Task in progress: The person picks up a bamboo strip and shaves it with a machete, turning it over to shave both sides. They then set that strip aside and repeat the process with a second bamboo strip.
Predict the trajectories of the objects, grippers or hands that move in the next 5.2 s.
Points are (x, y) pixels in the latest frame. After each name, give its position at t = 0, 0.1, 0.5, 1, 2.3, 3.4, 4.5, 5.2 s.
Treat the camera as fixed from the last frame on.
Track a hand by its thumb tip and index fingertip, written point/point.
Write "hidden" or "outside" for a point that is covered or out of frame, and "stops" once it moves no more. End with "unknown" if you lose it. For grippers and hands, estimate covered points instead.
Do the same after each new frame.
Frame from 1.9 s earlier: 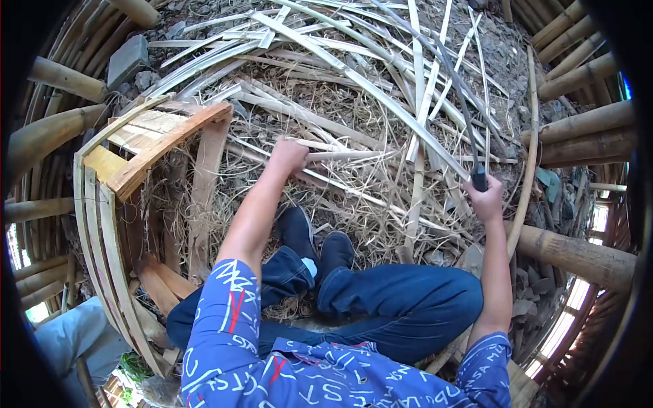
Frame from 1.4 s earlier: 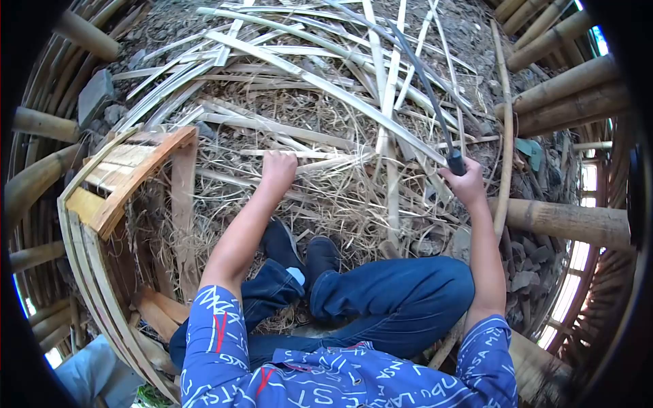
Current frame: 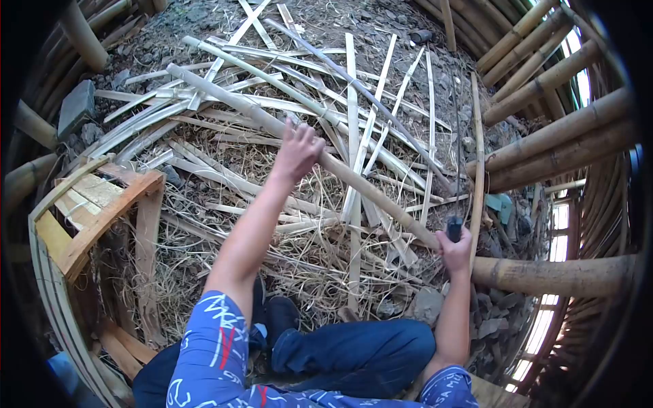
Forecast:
machete with dark handle: (457, 178) (469, 180) (411, 280) (336, 342) (266, 344) (189, 386) (181, 392) (184, 400)
long flat bamboo strip: (318, 155) (321, 158) (315, 209) (238, 316) (212, 336) (217, 356) (224, 364) (226, 365)
left hand: (316, 146)/(318, 139) (308, 140)/(310, 133) (283, 128)/(283, 115) (204, 229)/(183, 207) (220, 405)/(218, 403) outside outside outside
right hand: (437, 227)/(443, 232) (448, 232)/(453, 237) (397, 344)/(402, 312) (300, 392)/(314, 379) (285, 391)/(291, 389) outside outside/(264, 405) outside/(267, 405)

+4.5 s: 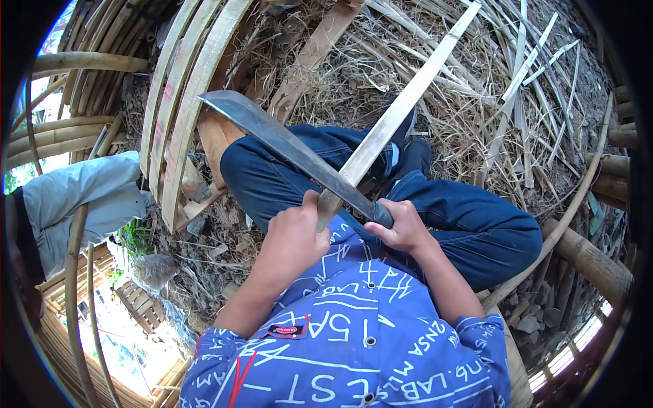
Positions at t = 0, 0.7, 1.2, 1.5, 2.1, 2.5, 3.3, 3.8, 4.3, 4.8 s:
machete with dark handle: (296, 153) (288, 167) (291, 173) (293, 177) (306, 187) (325, 183) (344, 191) (355, 195) (362, 161) (318, 145)
long flat bamboo strip: (393, 117) (389, 125) (385, 128) (386, 129) (384, 133) (378, 129) (369, 127) (366, 126) (356, 112) (377, 110)
left hand: (324, 227)/(311, 204) (318, 233)/(307, 201) (313, 233)/(304, 207) (313, 235)/(304, 205) (309, 238)/(298, 211) (298, 231)/(288, 216) (276, 230)/(269, 218) (270, 227)/(264, 217) (283, 214)/(278, 200) (305, 212)/(292, 201)
right hand: (363, 225)/(375, 212) (364, 230)/(380, 213) (367, 232)/(385, 216) (372, 233)/(391, 217) (381, 237)/(402, 220) (395, 236)/(418, 221) (410, 244)/(432, 228) (418, 252)/(443, 237) (408, 245)/(412, 257) (382, 229)/(399, 219)

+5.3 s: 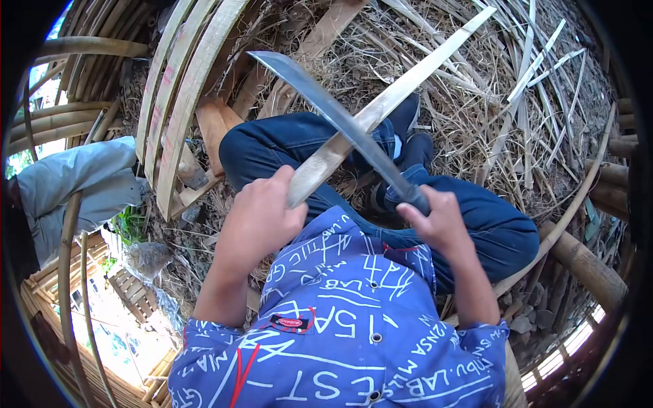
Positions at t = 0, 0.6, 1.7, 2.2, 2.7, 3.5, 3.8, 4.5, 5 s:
machete with dark handle: (345, 124) (351, 133) (409, 161) (399, 149) (362, 123) (406, 119) (441, 111) (456, 109) (411, 95)
long flat bamboo strip: (384, 105) (394, 111) (387, 109) (394, 105) (393, 106) (382, 105) (378, 99) (385, 90) (392, 92)
left hand: (298, 198)/(287, 187) (302, 200)/(289, 188) (271, 207)/(265, 193) (293, 218)/(273, 191) (317, 222)/(273, 194) (301, 216)/(253, 190) (289, 221)/(239, 184) (291, 209)/(253, 175) (299, 206)/(263, 175)
right hand: (398, 205)/(417, 204) (408, 208)/(433, 202) (450, 238)/(471, 235) (435, 233)/(456, 231) (411, 208)/(433, 204) (446, 186)/(466, 187) (474, 178)/(488, 180) (480, 176)/(490, 181) (448, 161)/(464, 165)

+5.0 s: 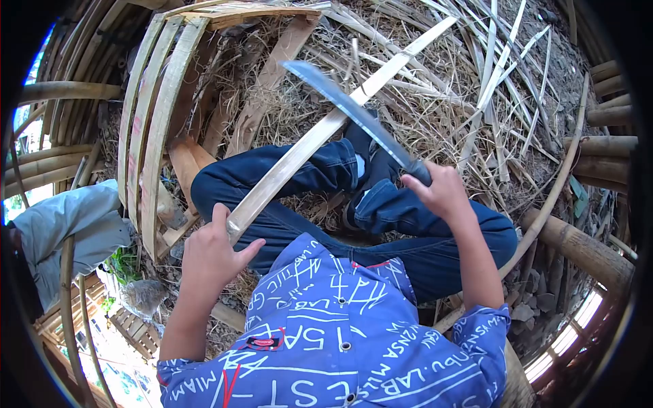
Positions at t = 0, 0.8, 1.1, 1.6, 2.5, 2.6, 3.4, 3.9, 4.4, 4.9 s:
machete with dark handle: (359, 116) (427, 102) (377, 111) (410, 102) (403, 102) (398, 102) (438, 98) (427, 98) (464, 85) (489, 85)
long flat bamboo strip: (335, 119) (337, 131) (337, 130) (333, 132) (326, 135) (323, 135) (307, 143) (279, 154) (250, 161) (292, 114)
left hand: (261, 241)/(224, 217) (234, 242)/(205, 223) (240, 241)/(211, 220) (221, 245)/(202, 223) (206, 240)/(192, 221) (201, 238)/(188, 219) (166, 248)/(157, 235) (138, 275)/(128, 259) (138, 308)/(127, 300) (154, 268)/(143, 259)
right hand: (403, 177)/(423, 176) (460, 150)/(472, 155) (424, 169)/(434, 171) (437, 145)/(452, 147) (433, 146)/(446, 147) (433, 144)/(446, 144) (460, 133)/(469, 142) (458, 135)/(465, 136) (470, 118)/(474, 132) (490, 150)/(481, 156)

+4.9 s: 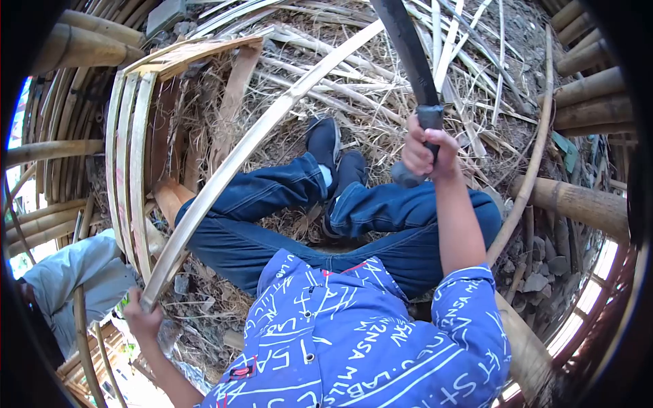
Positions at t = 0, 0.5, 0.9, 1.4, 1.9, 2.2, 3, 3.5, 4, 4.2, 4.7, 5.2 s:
machete with dark handle: (413, 61) (433, 87) (417, 84) (316, 96) (334, 65) (289, 108) (258, 150) (281, 146) (402, 78) (369, 87) (258, 183) (274, 175)
long flat bamboo strip: (250, 141) (284, 129) (287, 122) (287, 124) (276, 121) (324, 67) (331, 103) (340, 111) (335, 144) (333, 132) (329, 134) (327, 141)
left hand: (153, 300)/(141, 293) (202, 246)/(188, 242) (212, 229)/(195, 233) (216, 224)/(200, 228) (199, 235)/(183, 238) (256, 190)/(240, 181) (307, 216)/(292, 217) (318, 225)/(305, 223) (297, 263)/(282, 260) (290, 249)/(276, 254) (288, 229)/(280, 238) (286, 228)/(282, 240)
right hand: (430, 127)/(425, 136) (408, 178)/(405, 178) (391, 174)/(395, 175) (328, 177)/(346, 187) (332, 188)/(354, 182) (339, 188)/(350, 184) (318, 199)/(326, 192) (349, 176)/(358, 173) (436, 125)/(442, 129) (410, 147)/(415, 147) (329, 211)/(336, 205) (348, 197)/(355, 189)

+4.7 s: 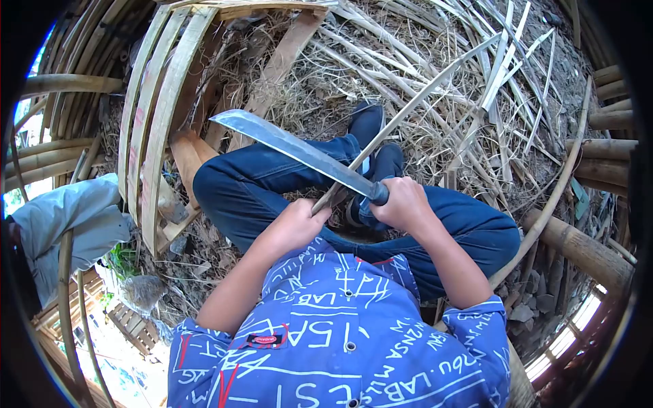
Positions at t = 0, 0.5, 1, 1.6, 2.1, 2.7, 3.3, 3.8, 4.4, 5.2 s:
machete with dark handle: (304, 154) (321, 150) (381, 121) (453, 87) (351, 104) (337, 125) (335, 132) (335, 144) (333, 147) (417, 103)
long flat bamboo strip: (393, 123) (391, 129) (382, 127) (355, 128) (371, 116) (412, 113) (411, 123) (413, 128) (408, 131) (393, 134)
left hand: (329, 210)/(316, 218) (328, 209)/(319, 220) (306, 215)/(296, 220) (257, 233)/(246, 245) (258, 240)/(248, 253) (378, 187)/(365, 188) (379, 205)/(363, 197) (380, 213)/(365, 204) (372, 218)/(360, 209) (341, 235)/(327, 222)
right hand: (374, 200)/(381, 196) (394, 191)/(402, 184) (439, 171)/(445, 164) (472, 159)/(476, 163) (404, 209)/(412, 207) (401, 188)/(406, 184) (398, 186)/(404, 185) (403, 186)/(410, 185) (402, 186)/(411, 182) (447, 170)/(451, 171)

